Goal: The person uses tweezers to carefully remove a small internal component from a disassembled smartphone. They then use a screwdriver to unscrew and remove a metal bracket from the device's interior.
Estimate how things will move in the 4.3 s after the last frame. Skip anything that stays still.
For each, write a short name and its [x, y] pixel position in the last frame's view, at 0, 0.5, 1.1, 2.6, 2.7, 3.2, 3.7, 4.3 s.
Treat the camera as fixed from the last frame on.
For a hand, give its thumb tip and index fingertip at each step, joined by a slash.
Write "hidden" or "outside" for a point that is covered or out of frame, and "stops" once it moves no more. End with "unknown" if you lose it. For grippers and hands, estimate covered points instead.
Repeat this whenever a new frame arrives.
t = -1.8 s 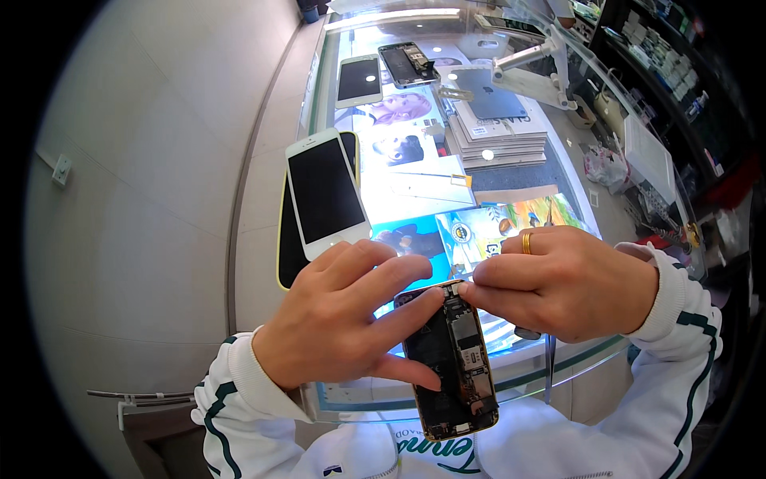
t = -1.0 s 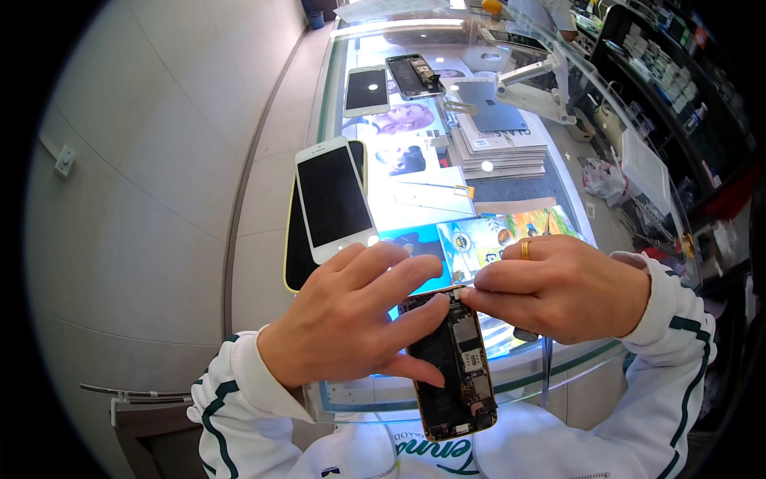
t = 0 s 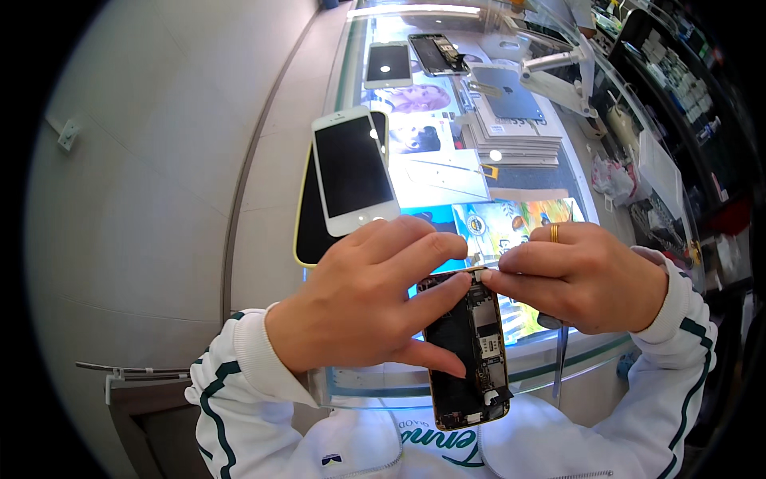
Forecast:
gray precision screwdriver: [549, 321] [549, 327] [549, 329] hidden hidden hidden hidden [561, 275]
left hand: [453, 374]/[467, 281] [451, 370]/[458, 281] [455, 372]/[458, 284] [439, 370]/[432, 282] [447, 383]/[442, 288] [458, 383]/[453, 283] unknown
right hand: [523, 302]/[500, 280] [525, 302]/[494, 281] [525, 305]/[493, 280] [502, 319]/[511, 302] [504, 319]/[513, 302] [511, 305]/[497, 284] [508, 300]/[517, 290] [535, 249]/[527, 220]

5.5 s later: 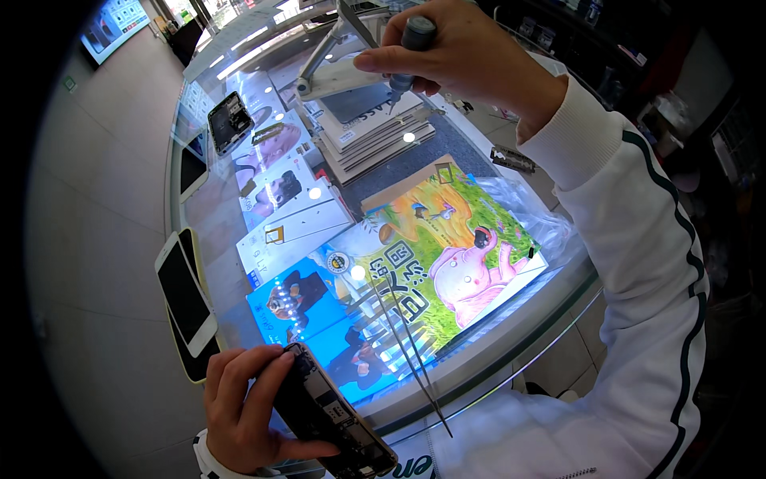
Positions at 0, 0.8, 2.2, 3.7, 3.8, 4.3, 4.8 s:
gray precision screwdriver: [408, 57] [411, 57] [255, 199] [315, 352] [314, 346] [287, 287] [273, 308]
left hand: [348, 458]/[279, 358] [356, 461]/[285, 363] [356, 433]/[300, 351] [290, 371]/[272, 367] [292, 370]/[272, 367] [320, 391]/[285, 360] [329, 397]/[299, 358]
right hand: [358, 60]/[410, 79] [361, 39]/[396, 62] [224, 258]/[267, 207] [313, 399]/[291, 374] [310, 392]/[287, 368] [296, 342]/[243, 284] [300, 332]/[183, 210]

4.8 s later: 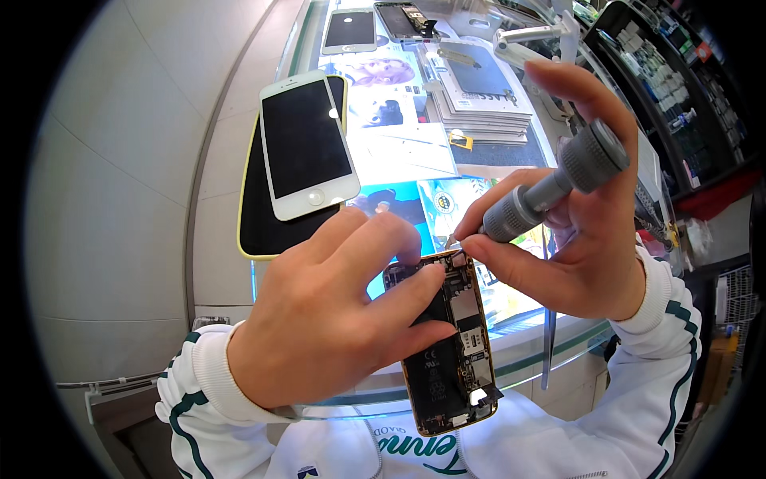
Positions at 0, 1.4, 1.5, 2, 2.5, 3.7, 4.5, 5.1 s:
gray precision screwdriver: [536, 199] [522, 211] [513, 211] [502, 209] [507, 211] [563, 162] [609, 78] [598, 86]
left hand: [426, 330]/[441, 272] [431, 334]/[438, 275] [431, 332]/[438, 274] [427, 331]/[435, 273] [426, 327]/[433, 275] [420, 332]/[430, 275] [405, 330]/[410, 273] [419, 332]/[418, 275]
right hand: [477, 241]/[539, 62] [491, 251]/[529, 83] [492, 245]/[516, 83] [476, 256]/[496, 120] [476, 268]/[485, 112] [546, 192]/[632, 36] [598, 81]/[612, 53] [590, 81]/[606, 52]

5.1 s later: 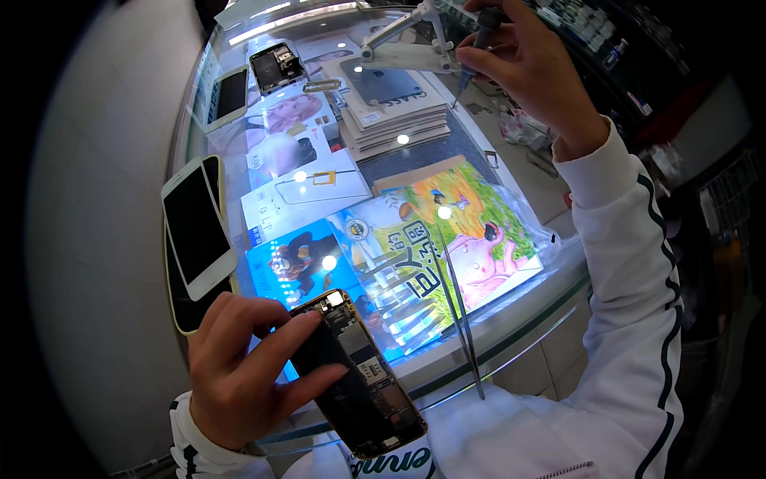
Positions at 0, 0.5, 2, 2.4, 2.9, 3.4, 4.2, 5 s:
gray precision screwdriver: [474, 54] [380, 192] [354, 220] [352, 230] [350, 254] [369, 241] [358, 316] [322, 306]
left hand: [339, 366]/[312, 319] [315, 325]/[301, 292] [310, 336]/[299, 325] [314, 335]/[300, 325] [312, 327]/[294, 323] [320, 332]/[296, 312] [338, 353]/[320, 313] [339, 350]/[320, 315]
right hand: [463, 53]/[472, 14] [382, 173]/[373, 37] [354, 236]/[353, 61] [355, 246]/[359, 59] [356, 290]/[373, 51] [390, 274]/[423, 69] [393, 321]/[279, 329] [356, 313]/[237, 274]

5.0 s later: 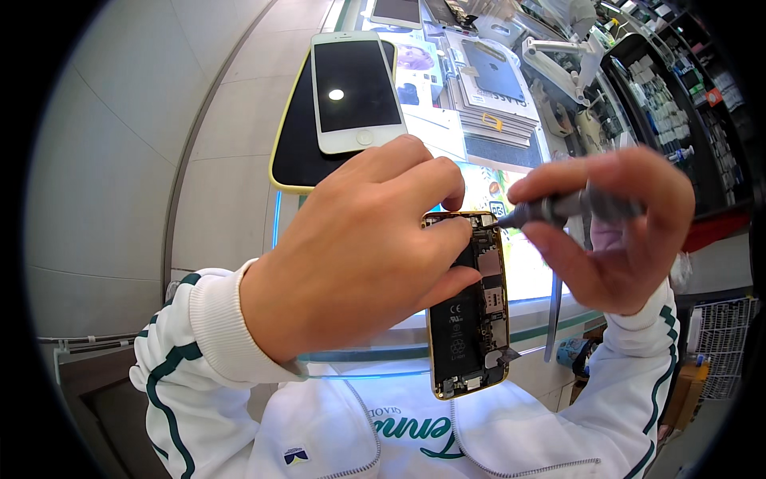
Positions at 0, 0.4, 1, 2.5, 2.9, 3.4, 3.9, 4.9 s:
gray precision screwdriver: [560, 207] [570, 197] [565, 242] [518, 109] [523, 106] [531, 116] [528, 121] [530, 130]
metal tweezers: [555, 302] [555, 302] [555, 302] [627, 262] [592, 271] [572, 303] [568, 301] [573, 292]
left hand: [445, 276]/[461, 231] [440, 279]/[456, 233] [439, 280]/[459, 230] [464, 176]/[466, 199] [474, 165]/[463, 197] [480, 175]/[474, 206] [485, 187]/[474, 206] [483, 188]/[477, 212]
right hand: [526, 236]/[581, 142] [552, 216]/[616, 121] [535, 266]/[605, 220] [576, 252]/[589, 244] [537, 277]/[549, 269] [516, 293]/[547, 280] [515, 293]/[539, 276] [521, 292]/[546, 267]

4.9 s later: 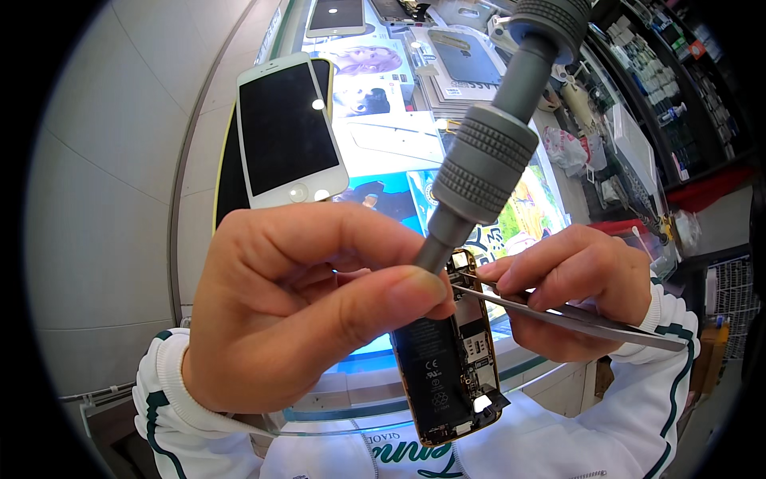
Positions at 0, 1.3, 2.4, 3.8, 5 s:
gray precision screwdriver: [488, 158] [542, 182] [570, 308] [616, 245] [575, 235]
metal tweezers: [572, 319] [538, 302] stops
left hand: [417, 270]/[431, 275] [447, 293]/[448, 268] [476, 273]/[454, 212] [437, 285]/[444, 197] [402, 259]/[422, 228]
right hand: [513, 323]/[535, 304] [551, 257]/[542, 213] [525, 335]/[557, 305] [621, 303]/[646, 188] [551, 282]/[637, 140]

